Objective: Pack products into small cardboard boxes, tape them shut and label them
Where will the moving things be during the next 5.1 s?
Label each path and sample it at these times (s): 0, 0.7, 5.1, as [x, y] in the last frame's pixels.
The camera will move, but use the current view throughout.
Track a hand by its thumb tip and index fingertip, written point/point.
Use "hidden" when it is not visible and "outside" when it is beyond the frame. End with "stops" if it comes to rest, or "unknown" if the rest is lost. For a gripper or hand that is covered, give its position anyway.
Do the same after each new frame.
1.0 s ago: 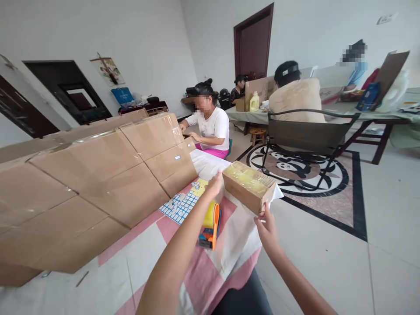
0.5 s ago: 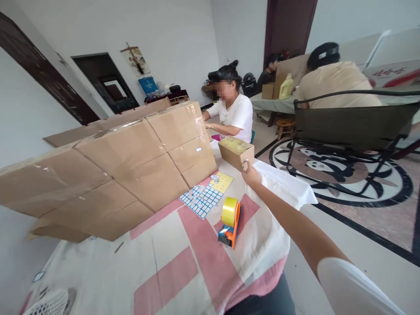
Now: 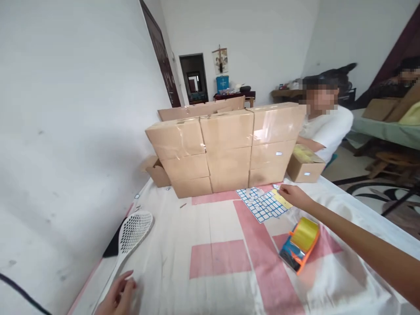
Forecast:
small cardboard box with tape-covered flaps: [158, 172] [155, 170] [231, 264]
colorful soft product packet: hidden [168, 177] [203, 232]
left hand: [134, 273]/[132, 267] [151, 168]/[151, 168] [182, 217]/[205, 215]
right hand: [279, 193]/[284, 198] [165, 212]/[165, 210] [224, 243]/[203, 216]

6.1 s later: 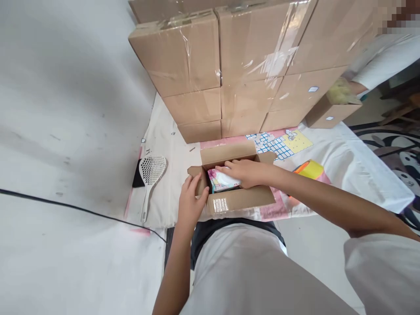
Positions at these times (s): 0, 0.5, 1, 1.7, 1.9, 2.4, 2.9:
small cardboard box with tape-covered flaps: [233, 180] [235, 181] [241, 179] [238, 170] stops
colorful soft product packet: [223, 179] [227, 181] [238, 169] [238, 169] [238, 169] hidden hidden
left hand: [207, 187]/[201, 173] [206, 187]/[201, 173] [213, 195]/[210, 174] [213, 184]/[210, 176] [211, 183]/[201, 169] [229, 185]/[233, 171] [234, 187]/[234, 170]
right hand: [241, 180]/[215, 169] [242, 186]/[224, 175] [270, 175]/[263, 160] [259, 160]/[261, 140] [263, 160]/[262, 142] [288, 172]/[286, 164] [297, 172]/[299, 171]

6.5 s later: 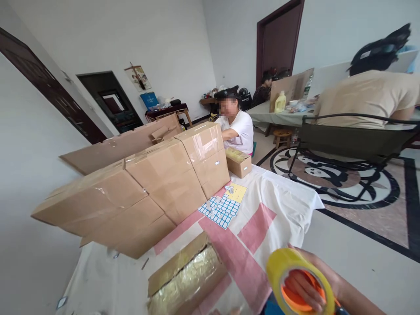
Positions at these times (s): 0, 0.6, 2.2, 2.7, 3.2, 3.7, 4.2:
orange and blue tape dispenser with yellow roll: hidden [259, 278] [244, 232] [255, 225] stops
strip of clear tape: hidden hidden [221, 279] [224, 289] [233, 292] [233, 295] [231, 299]
left hand: [245, 280]/[236, 269] [244, 245]/[237, 232] [223, 282]/[223, 275] [221, 286]/[219, 280] [230, 292]/[229, 281] [232, 309]/[233, 297] [230, 312]/[231, 299]

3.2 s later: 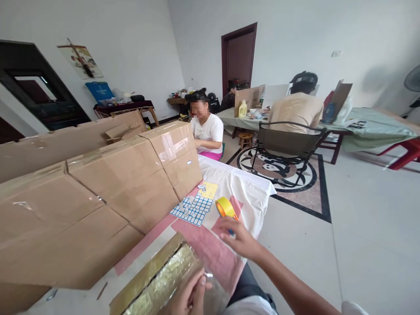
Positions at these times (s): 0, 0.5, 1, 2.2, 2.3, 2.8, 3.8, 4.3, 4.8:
left hand: [205, 278]/[205, 270] [208, 293]/[209, 282] [207, 296]/[206, 285] [189, 283]/[183, 263] [189, 283]/[185, 263] [187, 277]/[185, 262] stops
right hand: [220, 235]/[216, 228] [206, 281]/[205, 270] [206, 280]/[208, 284] [171, 252]/[176, 240] [177, 227]/[183, 211] [201, 188]/[200, 185] [198, 191]/[197, 188] [206, 184]/[201, 183] [211, 195]/[210, 197]

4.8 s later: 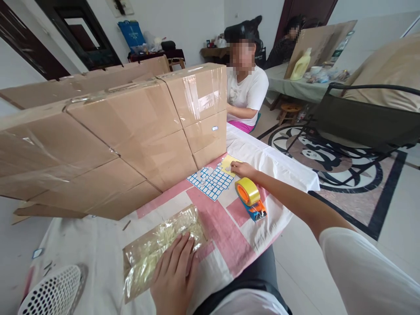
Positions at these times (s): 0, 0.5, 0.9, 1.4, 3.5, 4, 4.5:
right hand: [233, 173]/[232, 174] [236, 167]/[232, 165] [234, 166]/[233, 167] unknown

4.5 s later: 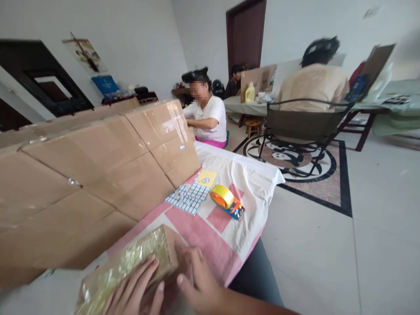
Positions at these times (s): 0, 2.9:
small cardboard box with tape-covered flaps: [130, 276] [244, 162]
right hand: [174, 282]/[176, 251] [242, 185]/[255, 170]

